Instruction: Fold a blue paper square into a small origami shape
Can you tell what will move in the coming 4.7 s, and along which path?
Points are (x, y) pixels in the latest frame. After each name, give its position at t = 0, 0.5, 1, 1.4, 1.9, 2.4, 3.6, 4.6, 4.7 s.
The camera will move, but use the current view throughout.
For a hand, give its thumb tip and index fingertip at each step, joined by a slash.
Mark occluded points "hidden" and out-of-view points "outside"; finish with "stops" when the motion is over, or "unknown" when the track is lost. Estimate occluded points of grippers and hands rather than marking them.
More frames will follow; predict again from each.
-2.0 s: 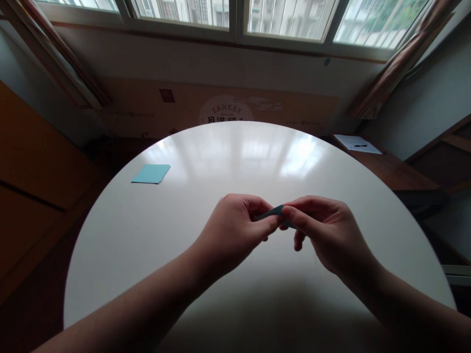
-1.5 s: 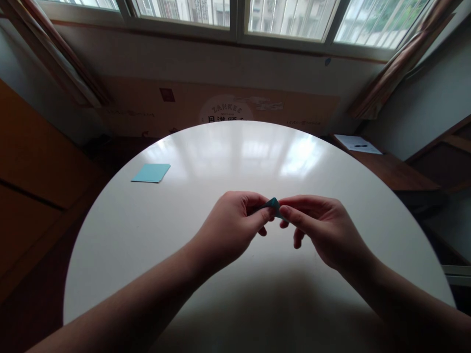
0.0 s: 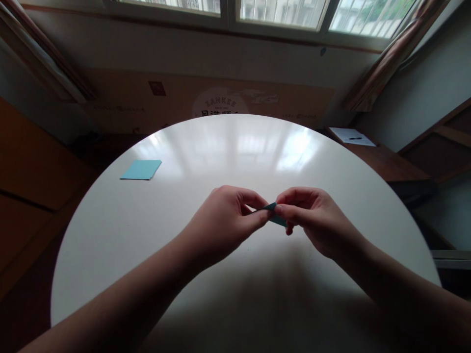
folded blue origami paper: (272, 213) (274, 217) (276, 216) (274, 218) (271, 221) (258, 199) (263, 221) (270, 197) (270, 198)
left hand: (272, 215)/(274, 222) (269, 222)/(273, 229) (274, 214)/(274, 219) (275, 211)/(275, 216) (272, 208)/(273, 216) (262, 187)/(258, 194) (260, 210)/(259, 215) (267, 195)/(255, 196) (268, 195)/(256, 196)
right hand: (273, 212)/(274, 210) (272, 211)/(272, 213) (274, 208)/(273, 210) (272, 214)/(272, 215) (276, 218)/(273, 221) (280, 197)/(274, 195) (263, 210)/(261, 213) (279, 198)/(268, 189) (277, 202)/(268, 185)

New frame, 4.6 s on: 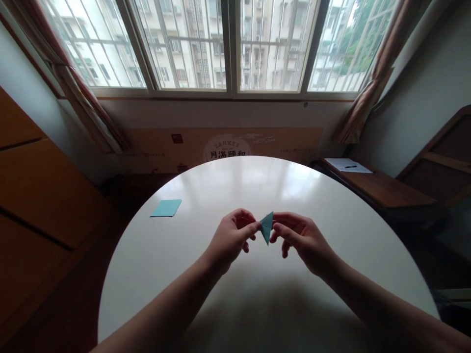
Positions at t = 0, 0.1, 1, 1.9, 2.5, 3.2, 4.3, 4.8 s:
left hand: (264, 225)/(257, 226) (265, 225)/(258, 226) (276, 241)/(272, 240) (266, 231)/(255, 232) (264, 226)/(266, 224) (264, 228)/(267, 229) (262, 223)/(260, 205) (270, 225)/(270, 230)

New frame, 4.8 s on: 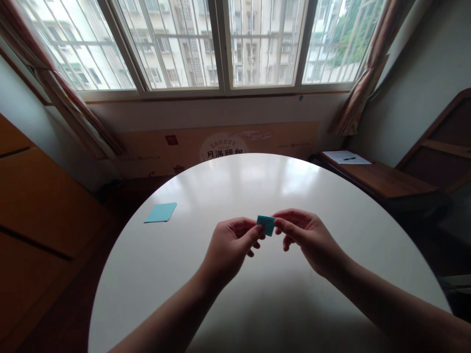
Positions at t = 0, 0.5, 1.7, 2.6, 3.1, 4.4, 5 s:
folded blue origami paper: (266, 225) (268, 231) (271, 237) (271, 232) (271, 240) (272, 235) (274, 236)
left hand: (267, 226)/(269, 232) (271, 231)/(270, 234) (272, 231)/(271, 234) (270, 231)/(269, 229) (273, 232)/(272, 236) (275, 234)/(274, 240) (273, 234)/(270, 239)
right hand: (274, 226)/(270, 221) (273, 228)/(268, 226) (271, 235)/(269, 234) (270, 240)/(269, 235) (272, 233)/(272, 235) (274, 240)/(270, 236) (273, 226)/(276, 235)

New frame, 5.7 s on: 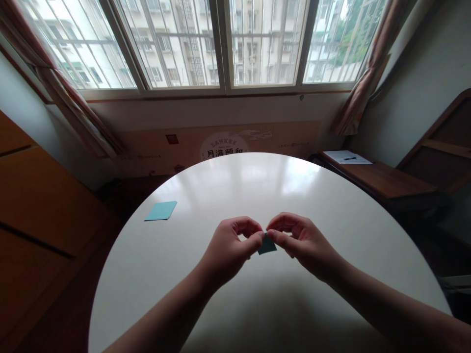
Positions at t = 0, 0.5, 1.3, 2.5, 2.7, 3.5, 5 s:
folded blue origami paper: (266, 244) (268, 253) (269, 242) (268, 244) (270, 235) (271, 241) (275, 237)
left hand: (266, 234)/(265, 240) (266, 246)/(264, 251) (266, 235)/(264, 241) (266, 234)/(265, 240) (266, 233)/(266, 238) (268, 239)/(268, 245) (271, 235)/(269, 239)
right hand: (266, 236)/(267, 238) (266, 249)/(266, 250) (270, 237)/(274, 240) (269, 241)/(269, 241) (270, 232)/(271, 235) (269, 233)/(270, 235) (274, 224)/(276, 228)

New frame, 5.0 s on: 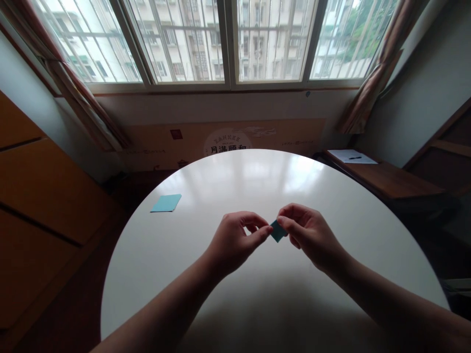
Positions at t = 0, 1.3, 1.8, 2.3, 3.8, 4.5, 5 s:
folded blue origami paper: (277, 230) (268, 223) (269, 222) (267, 223) (268, 223) (270, 230) (272, 226)
left hand: (273, 228)/(271, 232) (266, 220)/(265, 214) (265, 222)/(265, 218) (262, 224)/(263, 219) (269, 220)/(264, 217) (266, 231)/(269, 224) (272, 223)/(269, 216)
right hand: (276, 218)/(278, 222) (268, 224)/(272, 216) (271, 223)/(275, 218) (270, 223)/(271, 217) (272, 230)/(270, 226) (277, 227)/(272, 221) (279, 226)/(277, 206)

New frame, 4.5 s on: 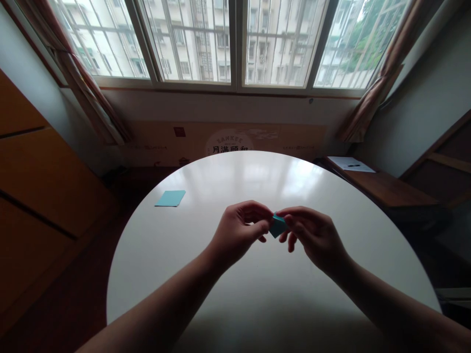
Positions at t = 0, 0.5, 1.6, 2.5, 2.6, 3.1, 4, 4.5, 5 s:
left hand: (272, 226)/(276, 220) (280, 219)/(276, 213) (279, 226)/(277, 231) (281, 227)/(280, 234) (281, 227)/(280, 233) (279, 232)/(280, 236) (281, 230)/(280, 238) stops
right hand: (284, 222)/(278, 217) (285, 222)/(284, 203) (279, 228)/(278, 221) (280, 224)/(281, 219) (280, 224)/(281, 219) (284, 221)/(284, 218) (283, 223)/(284, 216) (282, 226)/(283, 217) (281, 224)/(283, 205)

